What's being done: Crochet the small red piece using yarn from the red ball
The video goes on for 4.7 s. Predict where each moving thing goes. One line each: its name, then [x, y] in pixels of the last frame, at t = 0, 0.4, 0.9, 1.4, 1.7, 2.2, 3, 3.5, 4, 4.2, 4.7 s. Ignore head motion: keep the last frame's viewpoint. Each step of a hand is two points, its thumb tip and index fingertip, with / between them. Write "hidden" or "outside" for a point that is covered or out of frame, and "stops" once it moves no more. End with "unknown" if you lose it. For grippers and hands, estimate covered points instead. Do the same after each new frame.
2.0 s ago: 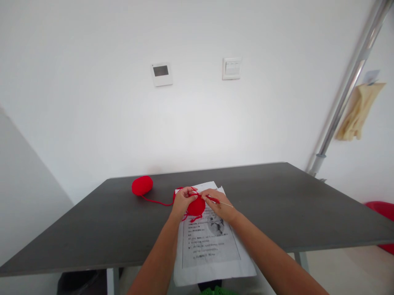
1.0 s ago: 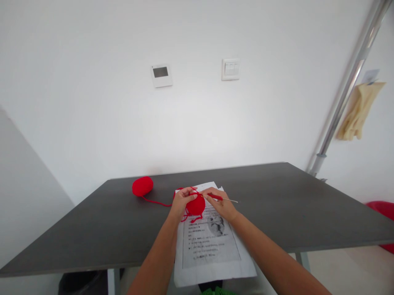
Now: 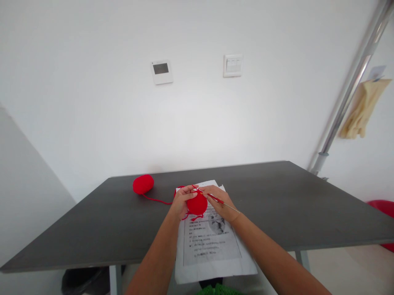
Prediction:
red-handled crochet hook: [219, 201] [220, 194] [219, 196] [214, 205] [213, 199] [213, 205] [214, 203] [212, 203] [206, 204] [209, 205] [216, 196]

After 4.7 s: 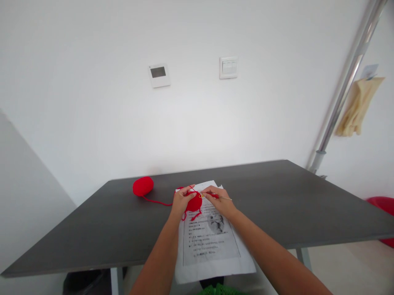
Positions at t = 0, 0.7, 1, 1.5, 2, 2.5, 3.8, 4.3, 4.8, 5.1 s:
red-handled crochet hook: [214, 196] [218, 192] [218, 193] [219, 189] [216, 196] [215, 194] [210, 205] [214, 194] stops
left hand: [197, 193]/[195, 185] [197, 194]/[196, 188] [197, 194]/[196, 188] [197, 194]/[197, 189] [199, 196]/[200, 189] [197, 194]/[198, 188] [199, 196]/[200, 188] [199, 200]/[202, 190] [199, 198]/[200, 186] [197, 197]/[198, 185]

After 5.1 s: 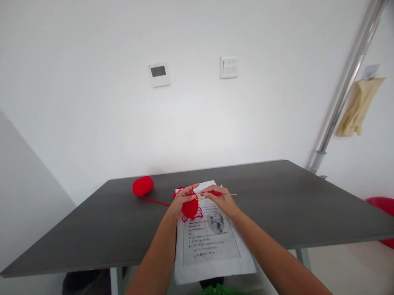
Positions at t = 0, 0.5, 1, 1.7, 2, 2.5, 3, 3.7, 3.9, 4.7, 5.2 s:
left hand: [197, 197]/[198, 185] [193, 197]/[196, 187] [191, 197]/[196, 189] [193, 198]/[196, 190] [199, 197]/[198, 193] stops

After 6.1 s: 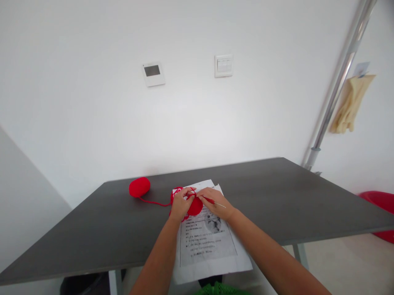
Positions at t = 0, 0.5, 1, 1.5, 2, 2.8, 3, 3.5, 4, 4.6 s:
red-handled crochet hook: [210, 201] [210, 200] [211, 203] [209, 201] [208, 201] [211, 201] [211, 201] [212, 197] [217, 188] [215, 187]
left hand: [194, 196]/[197, 190] [196, 195]/[196, 186] [190, 186]/[196, 187] [190, 185]/[197, 186] unknown
right hand: [200, 197]/[196, 200] [199, 197]/[196, 197] [199, 199]/[195, 196] [200, 196]/[196, 194] [199, 198]/[196, 197] [200, 197]/[196, 196] [200, 198]/[196, 196] [201, 195]/[198, 197] [205, 187]/[203, 191] [206, 187]/[203, 191]

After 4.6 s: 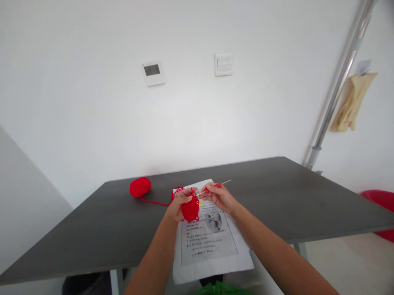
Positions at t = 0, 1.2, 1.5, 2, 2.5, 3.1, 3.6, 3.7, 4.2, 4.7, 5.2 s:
red-handled crochet hook: [215, 187] [217, 186] [217, 186] [216, 187] [217, 185] [214, 191] [214, 191] [213, 193] [212, 198] [204, 204] [208, 203]
left hand: [193, 198]/[195, 190] [195, 192]/[193, 186] [194, 194]/[193, 187] [192, 199]/[193, 191] [196, 195]/[195, 190] [196, 195]/[196, 186] [198, 195]/[197, 184] [198, 196]/[196, 182] [198, 196]/[195, 181] [198, 191]/[192, 179] [196, 197]/[196, 186]
right hand: [207, 186]/[204, 190] [207, 185]/[203, 188] [207, 185]/[204, 188] [207, 189]/[204, 191] [208, 185]/[205, 186] [201, 192]/[197, 191] [201, 191]/[197, 191] [200, 193]/[197, 192] [201, 196]/[197, 198] [198, 198]/[191, 195] [199, 199]/[193, 197]

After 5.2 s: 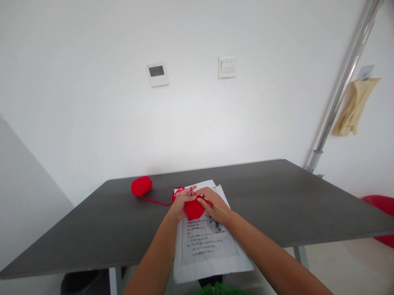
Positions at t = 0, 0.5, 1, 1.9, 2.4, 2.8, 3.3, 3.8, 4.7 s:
small round red crochet piece: [195, 209] [207, 191] [211, 193] [203, 207] [202, 205] [205, 198] [200, 200] [198, 206] [195, 208]
red-handled crochet hook: [209, 203] [226, 183] [227, 182] [214, 188] [213, 188] [219, 185] [215, 194] [212, 198] [205, 201]
left hand: [197, 197]/[198, 186] [183, 184]/[185, 186] [182, 187]/[183, 182] [179, 183]/[188, 178] [184, 182]/[185, 178] [196, 188]/[199, 190] [201, 193]/[200, 184] [201, 195]/[200, 186] [198, 199]/[201, 193]
right hand: [200, 199]/[194, 197] [216, 179]/[213, 182] [217, 179]/[216, 183] [204, 188]/[203, 194] [204, 186]/[202, 193] [209, 182]/[206, 187] [203, 190]/[201, 192] [203, 195]/[200, 196] [198, 199]/[192, 195]

